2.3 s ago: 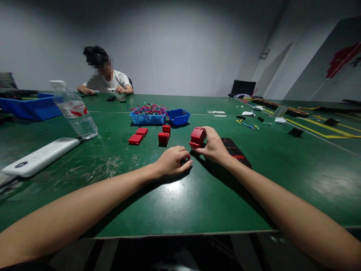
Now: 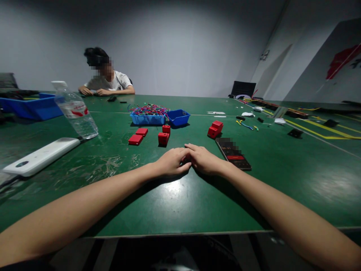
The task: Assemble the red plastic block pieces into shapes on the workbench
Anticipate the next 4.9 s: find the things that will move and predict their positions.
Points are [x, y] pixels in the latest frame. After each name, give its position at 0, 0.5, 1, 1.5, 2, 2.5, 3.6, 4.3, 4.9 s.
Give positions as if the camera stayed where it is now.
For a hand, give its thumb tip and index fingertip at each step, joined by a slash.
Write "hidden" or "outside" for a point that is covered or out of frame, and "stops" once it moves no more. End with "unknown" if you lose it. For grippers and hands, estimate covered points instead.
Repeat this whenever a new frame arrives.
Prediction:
red U-shaped plastic block: [164, 136] [164, 136] [167, 133] [164, 134] [180, 144] [183, 143] [188, 144] [184, 147] [186, 149]
left hand: [190, 165]/[191, 161] [187, 159]/[183, 154] [171, 144]/[169, 133] [171, 142]/[165, 136] [181, 154]/[183, 145] [181, 155]/[185, 147] [180, 156]/[185, 147] [181, 148]/[181, 149] [182, 149]/[183, 147]
right hand: [190, 161]/[182, 153] [188, 158]/[181, 151] [190, 157]/[182, 150] [191, 157]/[182, 150] [189, 157]/[183, 150] [187, 152]/[184, 154] [189, 143]/[192, 146] [188, 148]/[187, 150] [188, 145]/[183, 146]

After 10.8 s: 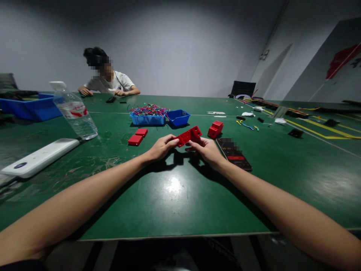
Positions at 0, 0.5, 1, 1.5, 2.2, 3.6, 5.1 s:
red U-shaped plastic block: [187, 137] [187, 137] [185, 133] [185, 135] [182, 144] [186, 139] [182, 147]
left hand: [179, 139]/[179, 144] [178, 138]/[177, 139] [175, 136]/[175, 128] [178, 141]/[176, 127] [185, 155]/[181, 136] [179, 144]/[178, 135] [175, 144]/[178, 134]
right hand: [188, 142]/[187, 141] [201, 129]/[185, 139] [196, 134]/[189, 142] [191, 140]/[187, 143] [188, 142]/[183, 142] [190, 149]/[192, 137] [186, 161]/[186, 153]

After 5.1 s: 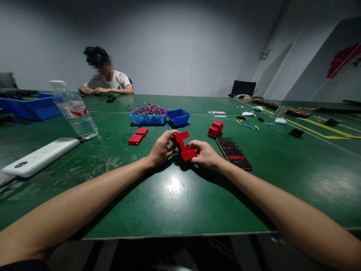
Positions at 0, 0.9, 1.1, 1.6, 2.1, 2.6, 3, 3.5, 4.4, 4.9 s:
red U-shaped plastic block: [183, 147] [187, 144] [186, 147] [182, 141] [180, 140] [186, 143] [186, 141] [186, 149] stops
left hand: [175, 144]/[179, 134] [182, 150]/[180, 138] [183, 152]/[182, 143] [184, 149]/[180, 135] [185, 154]/[186, 146] [184, 159]/[185, 139] [184, 146]/[184, 138] [184, 147]/[184, 146] [185, 146]/[183, 152] [185, 145]/[182, 151]
right hand: [187, 161]/[187, 153] [196, 145]/[197, 135] [192, 142]/[193, 138] [191, 138]/[192, 133] [190, 145]/[188, 127] [188, 144]/[187, 130] [187, 146]/[184, 139] [187, 148]/[185, 144] [188, 145]/[188, 145] [188, 145]/[185, 141]

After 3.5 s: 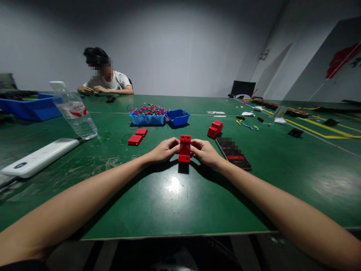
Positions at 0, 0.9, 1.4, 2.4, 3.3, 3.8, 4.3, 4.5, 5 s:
flat red plastic piece: [141, 132] [141, 132] [141, 132] [141, 132] [148, 132] [168, 139] hidden hidden hidden
left hand: [183, 147]/[183, 147] [183, 146]/[182, 152] [184, 145]/[181, 151] [178, 138]/[180, 145] [154, 135]/[148, 132] [170, 143]/[170, 138] [178, 154]/[182, 134] [180, 155]/[182, 134] [179, 161]/[183, 131]

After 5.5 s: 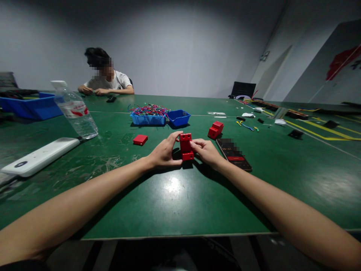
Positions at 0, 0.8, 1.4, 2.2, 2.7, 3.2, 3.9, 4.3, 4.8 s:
right hand: [188, 144]/[188, 146] [199, 138]/[200, 133] [201, 139]/[200, 137] [195, 148]/[196, 138] [193, 141]/[196, 137] [191, 144]/[195, 138] [192, 145]/[193, 139] [191, 142]/[192, 140] [194, 146]/[192, 138]

